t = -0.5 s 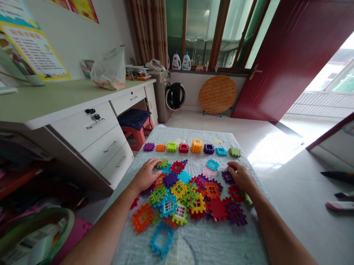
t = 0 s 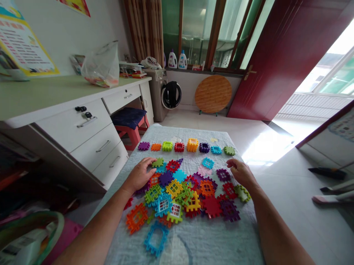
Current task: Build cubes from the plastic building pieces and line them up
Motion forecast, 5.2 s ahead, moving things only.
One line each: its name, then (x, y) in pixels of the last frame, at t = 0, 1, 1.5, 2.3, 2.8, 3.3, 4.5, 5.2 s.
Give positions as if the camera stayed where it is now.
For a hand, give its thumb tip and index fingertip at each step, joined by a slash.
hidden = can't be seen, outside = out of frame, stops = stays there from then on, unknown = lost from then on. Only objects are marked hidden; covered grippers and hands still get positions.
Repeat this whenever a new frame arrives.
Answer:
green solid building piece: (242, 193) (243, 196) (199, 163) (187, 159) (157, 160) (154, 162) (228, 148) (227, 149)
green solid building piece: (158, 163) (158, 163) (158, 163) (158, 163) (158, 163) (154, 164) (228, 150) (227, 151)
left hand: (155, 168)/(158, 161) (155, 167)/(156, 160) (154, 168)/(156, 161) (151, 166)/(155, 160) (149, 165)/(153, 157) (149, 164)/(154, 158) (151, 164)/(151, 158) (151, 164)/(151, 158)
right hand: (232, 168)/(226, 164) (237, 191)/(234, 181) (202, 166)/(201, 160) (189, 165)/(182, 155) (162, 166)/(156, 160) (158, 168)/(154, 161) (232, 152)/(226, 145) (231, 155)/(224, 147)

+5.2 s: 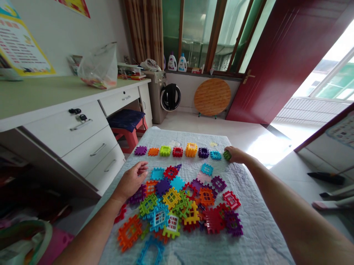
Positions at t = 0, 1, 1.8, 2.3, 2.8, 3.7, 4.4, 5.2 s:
red window building piece: hidden hidden hidden (190, 189) (192, 187) (196, 181) (189, 170) (174, 164)
left hand: (148, 171)/(148, 164) (148, 171)/(148, 164) (149, 173)/(150, 167) (151, 175)/(153, 169) stops
right hand: (231, 161)/(224, 152) (230, 161)/(223, 152) (228, 159)/(226, 143) (208, 179)/(204, 175) (193, 192)/(188, 183) (196, 185)/(195, 176) (189, 177)/(187, 168) (176, 164)/(177, 168)

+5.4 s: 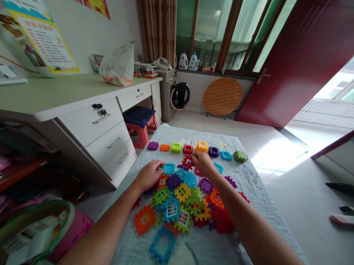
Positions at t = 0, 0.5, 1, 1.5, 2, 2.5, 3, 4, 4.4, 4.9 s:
red window building piece: (189, 160) (189, 164) (201, 167) (199, 168) (187, 146) stops
red frame building piece: (186, 165) (188, 166) (201, 170) (199, 170) (187, 148) stops
purple frame building piece: (230, 183) (230, 183) (230, 183) (230, 183) (230, 183) (230, 183) (230, 183) (230, 183) (224, 186) (223, 187)
right hand: (193, 157)/(191, 162) (187, 170)/(189, 165) (200, 171)/(201, 166) (199, 174)/(199, 169) (189, 153)/(188, 144) (189, 153)/(186, 146) (188, 149)/(187, 135) (235, 177)/(233, 174) (224, 190)/(216, 183) (225, 194)/(217, 186)

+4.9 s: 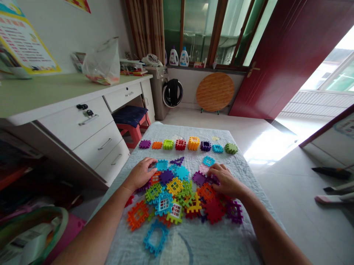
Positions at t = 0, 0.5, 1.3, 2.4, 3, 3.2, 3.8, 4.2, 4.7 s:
purple frame building piece: (213, 178) (212, 178) (206, 173) (216, 172) (209, 171) (210, 170) (213, 169) (210, 170) (213, 167)
purple solid building piece: (199, 178) (199, 178) (197, 169) (193, 162) (191, 161) (192, 162) (191, 162) (196, 166) (203, 170)
purple window building piece: hidden hidden hidden (203, 174) (203, 174) (203, 174) (203, 174) (203, 174) (212, 169)
left hand: (157, 168)/(159, 163) (165, 166)/(168, 159) (194, 180)/(200, 169) (190, 160)/(195, 157) (188, 165)/(193, 156) (188, 166)/(193, 160) (191, 169)/(191, 158) (199, 174)/(196, 163) (206, 177)/(201, 167)
right hand: (216, 185)/(208, 178) (213, 184)/(207, 179) (206, 177)/(204, 176) (212, 174)/(212, 165) (213, 177)/(209, 166) (213, 176)/(209, 169) (221, 166)/(219, 162) (217, 170)/(214, 165) (216, 175)/(213, 160)

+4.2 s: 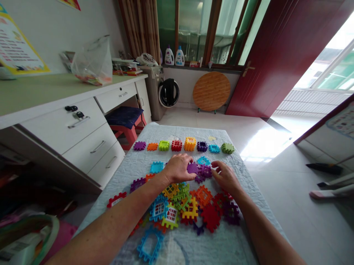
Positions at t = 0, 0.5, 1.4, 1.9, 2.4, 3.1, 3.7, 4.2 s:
purple solid building piece: (192, 168) (199, 171) (189, 161) (138, 145) stops
purple window building piece: (200, 177) (208, 170) (211, 169) stops
left hand: (195, 176)/(192, 164) (202, 179)/(197, 168) (191, 168)/(188, 157) (138, 150)/(141, 141) (137, 151)/(143, 142) (137, 150)/(144, 144) (140, 148)/(144, 133) (155, 167)/(159, 158)

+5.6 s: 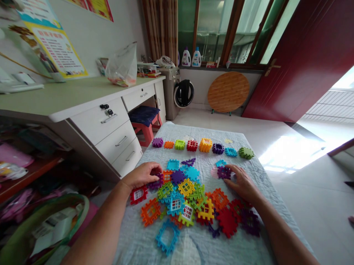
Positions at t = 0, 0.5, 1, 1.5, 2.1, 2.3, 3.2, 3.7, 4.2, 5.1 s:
purple frame building piece: (224, 172) (224, 171) (214, 175) (214, 175) (214, 175) (214, 175) (216, 177) (172, 140) (171, 143) (172, 143)
purple window building piece: (223, 174) (223, 174) (214, 178) (214, 178) (214, 178) (214, 178) (216, 179) (172, 142) (171, 145) (172, 145)
purple lattice building piece: (155, 182) (155, 183) (154, 184) (177, 165) (211, 173) (209, 173) (214, 175) (171, 138) (170, 141) (171, 141)
left hand: (159, 179)/(162, 176) (158, 179)/(160, 177) (158, 179)/(162, 178) (177, 166)/(179, 165) (215, 183)/(215, 173) (212, 184)/(213, 168) (214, 184)/(212, 174) (171, 145)/(174, 138) (167, 147)/(171, 142) (167, 148)/(170, 144)
right hand: (226, 179)/(224, 167) (226, 178)/(224, 166) (225, 177)/(221, 167) (219, 178)/(217, 167) (232, 173)/(229, 167) stops

